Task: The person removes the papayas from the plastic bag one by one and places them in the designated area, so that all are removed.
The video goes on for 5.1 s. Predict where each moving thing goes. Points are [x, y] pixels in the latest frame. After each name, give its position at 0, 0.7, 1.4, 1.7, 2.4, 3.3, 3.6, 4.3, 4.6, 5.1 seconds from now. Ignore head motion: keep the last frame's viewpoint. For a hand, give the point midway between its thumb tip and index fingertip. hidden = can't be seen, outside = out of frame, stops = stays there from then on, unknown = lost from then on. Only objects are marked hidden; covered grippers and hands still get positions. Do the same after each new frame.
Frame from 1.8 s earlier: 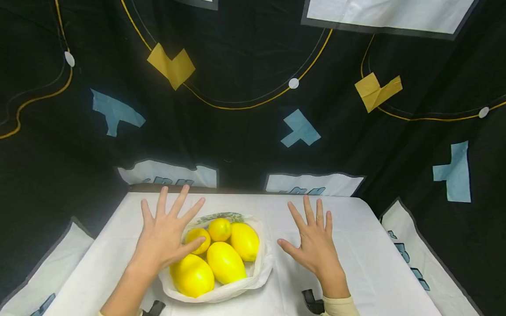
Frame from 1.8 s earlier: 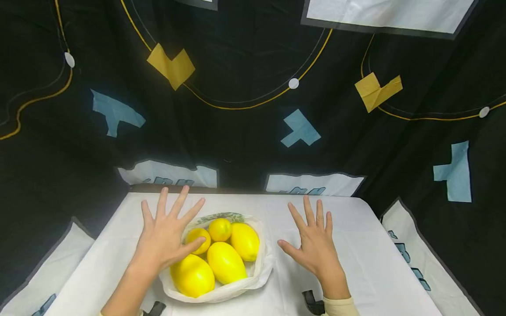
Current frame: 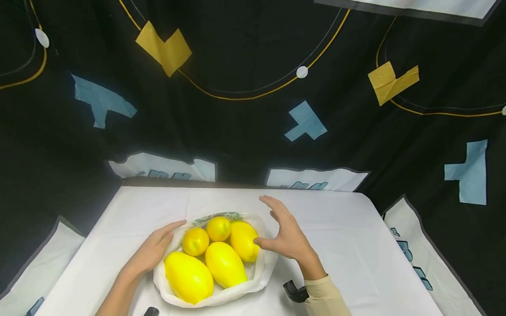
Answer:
medium yellow papaya: [244, 241] [244, 241] [243, 241] [243, 239] [252, 226] [289, 213] [291, 218] [292, 224] [290, 225] [284, 222]
right hand: [252, 218] [232, 238] [233, 240] [235, 238] [250, 221] [285, 208] [286, 213] [286, 219] [287, 214] [273, 210]

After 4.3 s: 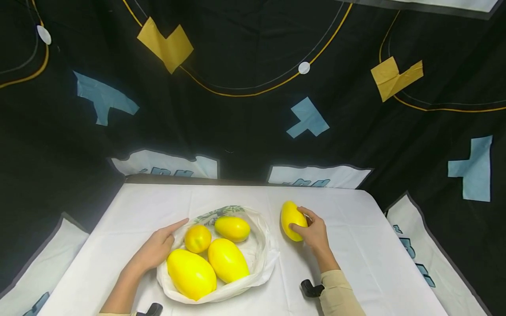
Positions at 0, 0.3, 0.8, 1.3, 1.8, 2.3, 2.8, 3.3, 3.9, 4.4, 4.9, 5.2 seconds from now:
yellow papaya with green tip: [229, 261] [229, 261] [229, 261] [229, 261] [229, 261] [229, 261] [229, 261] [230, 259] [238, 248] [256, 232] [279, 219] [291, 216]
right hand: [288, 216] [289, 211] [275, 207] [249, 221] [229, 241] [219, 257] [217, 262] [219, 259] [229, 243] [247, 227] [272, 212] [285, 208]

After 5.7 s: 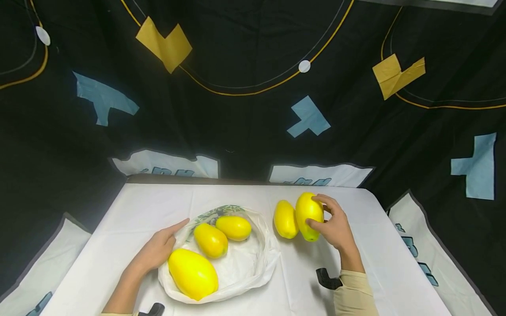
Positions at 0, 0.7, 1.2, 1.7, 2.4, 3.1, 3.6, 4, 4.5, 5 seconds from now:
yellow papaya with green tip: [309, 217] [318, 226] [316, 231] stops
right hand: [303, 209] [312, 217] [310, 220] [308, 219] [306, 205] [281, 202] [260, 205] [244, 206] [231, 208] [220, 211]

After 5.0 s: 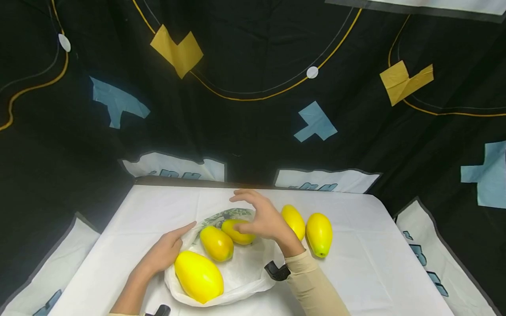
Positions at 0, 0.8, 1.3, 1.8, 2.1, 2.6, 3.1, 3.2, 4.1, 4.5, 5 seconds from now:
small yellow papaya: [217, 244] [217, 244] [217, 244] [216, 244] [218, 243] [219, 242] [227, 232] [230, 230] [266, 212] [284, 209] [304, 208]
right hand: [227, 213] [214, 228] [206, 240] [204, 247] [206, 248] [210, 246] [217, 237] [220, 234] [256, 215] [274, 210] [295, 209]

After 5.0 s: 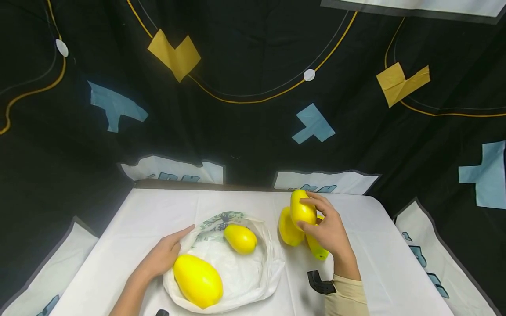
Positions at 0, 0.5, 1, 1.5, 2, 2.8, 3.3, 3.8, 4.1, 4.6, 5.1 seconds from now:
small yellow papaya: [303, 210] [322, 214] [336, 219] [345, 226] [348, 237] [348, 242] stops
right hand: [293, 211] [312, 213] [325, 218] [335, 224] [338, 232] [338, 238] [340, 231] [330, 211] [305, 207] [273, 205] [252, 209]

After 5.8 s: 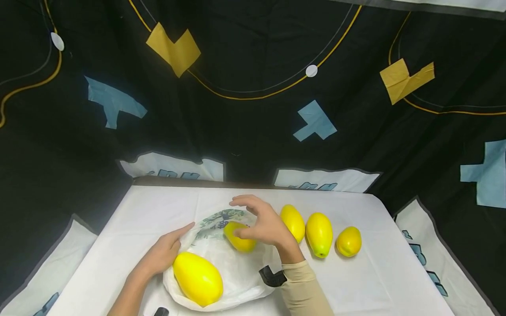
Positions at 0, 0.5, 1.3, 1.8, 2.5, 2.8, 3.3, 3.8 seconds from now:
large yellow papaya: [198, 279] [198, 279] [198, 279] [198, 280] [200, 276] [204, 267] [221, 254] [245, 247]
right hand: [228, 216] [209, 228] [184, 263] [183, 277] [185, 274] [191, 265] [210, 251] [235, 245]

